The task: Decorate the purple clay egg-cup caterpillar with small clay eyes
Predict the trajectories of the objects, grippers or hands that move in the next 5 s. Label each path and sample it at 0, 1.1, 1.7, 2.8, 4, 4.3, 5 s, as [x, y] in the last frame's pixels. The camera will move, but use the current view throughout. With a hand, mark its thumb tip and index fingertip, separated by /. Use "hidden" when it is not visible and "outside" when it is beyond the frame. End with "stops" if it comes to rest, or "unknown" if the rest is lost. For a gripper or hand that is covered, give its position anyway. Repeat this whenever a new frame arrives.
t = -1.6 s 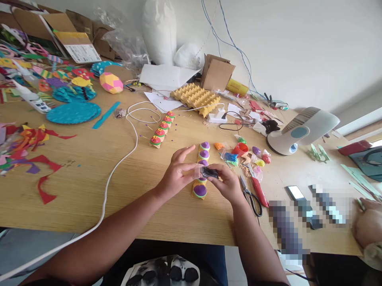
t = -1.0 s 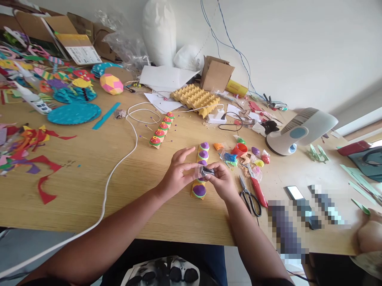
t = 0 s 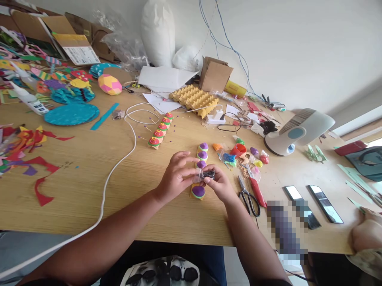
small plastic bag of black clay: [207, 174] [207, 173] [206, 171] [205, 172] [233, 173] stops
purple clay egg-cup caterpillar: [201, 169] [201, 169] [201, 169] [201, 169] [201, 169] [201, 169] [198, 159]
left hand: [200, 176]/[201, 172] [193, 168]/[194, 167] [196, 172]/[199, 168] [199, 176]/[202, 176] [193, 172]/[189, 157] [194, 175]/[190, 157] [191, 166]/[185, 151]
right hand: [204, 178]/[203, 171] [205, 173]/[205, 171] [206, 170]/[204, 165] [204, 174]/[202, 173] [210, 177]/[212, 178] [211, 181]/[208, 178] [208, 178]/[204, 170]

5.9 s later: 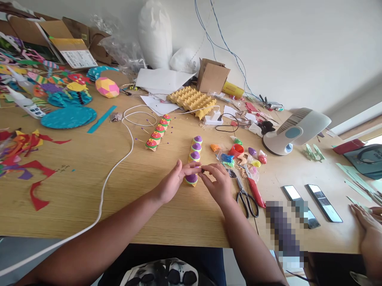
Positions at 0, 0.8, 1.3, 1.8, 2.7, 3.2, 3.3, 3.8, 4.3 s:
small piece of black clay: [202, 170] [197, 177] [197, 178] [198, 177] [197, 177] [204, 173] [202, 171] [199, 177] [198, 175]
left hand: [179, 159]/[203, 173] [199, 179]/[200, 172] [198, 178]/[201, 174] [197, 176]/[199, 175] [197, 176]/[200, 174] [195, 174]/[201, 166] [195, 175]/[201, 167] [197, 176]/[199, 175] [195, 173]/[196, 176]
right hand: [200, 173]/[199, 168] [200, 176]/[200, 179] [197, 178]/[197, 179] [199, 174]/[199, 183] [198, 177]/[199, 181] [205, 169]/[205, 183] [203, 171]/[202, 177] [200, 174]/[200, 188] [198, 176]/[196, 183]

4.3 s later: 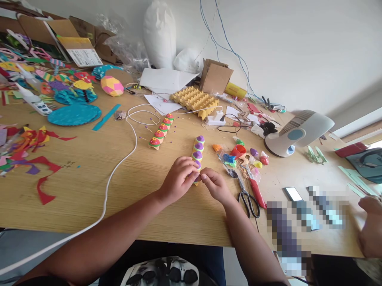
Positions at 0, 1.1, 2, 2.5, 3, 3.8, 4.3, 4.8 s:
right hand: [201, 175]/[199, 182] [204, 174]/[199, 180] [195, 181]/[198, 174] [202, 174]/[201, 176] [202, 175]/[199, 176] [202, 175]/[200, 178] [203, 176]/[201, 179] [202, 174]/[204, 177]

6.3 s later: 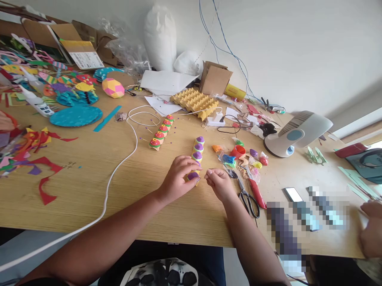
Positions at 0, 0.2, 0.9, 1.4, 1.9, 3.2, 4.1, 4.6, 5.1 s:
right hand: [207, 170]/[205, 178] [205, 171]/[204, 176] [205, 170]/[203, 180] [204, 170]/[207, 187] [201, 173]/[201, 181] [202, 174]/[201, 178] stops

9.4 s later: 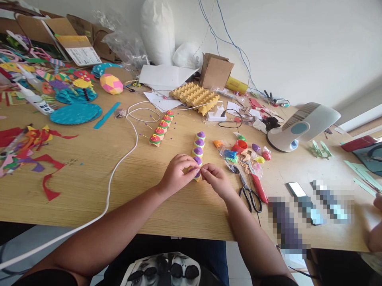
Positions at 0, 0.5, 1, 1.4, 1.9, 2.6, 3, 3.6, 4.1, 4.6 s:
left hand: [198, 168]/[200, 168] [196, 168]/[201, 167] [197, 169]/[203, 168] [198, 168]/[200, 168] [192, 168]/[193, 170] [193, 170]/[192, 174] [194, 171]/[195, 172] [194, 172]/[195, 171] stops
right hand: [200, 169]/[200, 175] [201, 168]/[201, 175] [202, 169]/[202, 174] [201, 169]/[201, 175] [203, 168]/[202, 172] [203, 167]/[200, 169] [203, 167]/[200, 169] [203, 168]/[200, 168] [201, 170]/[196, 167] [202, 171]/[195, 167]

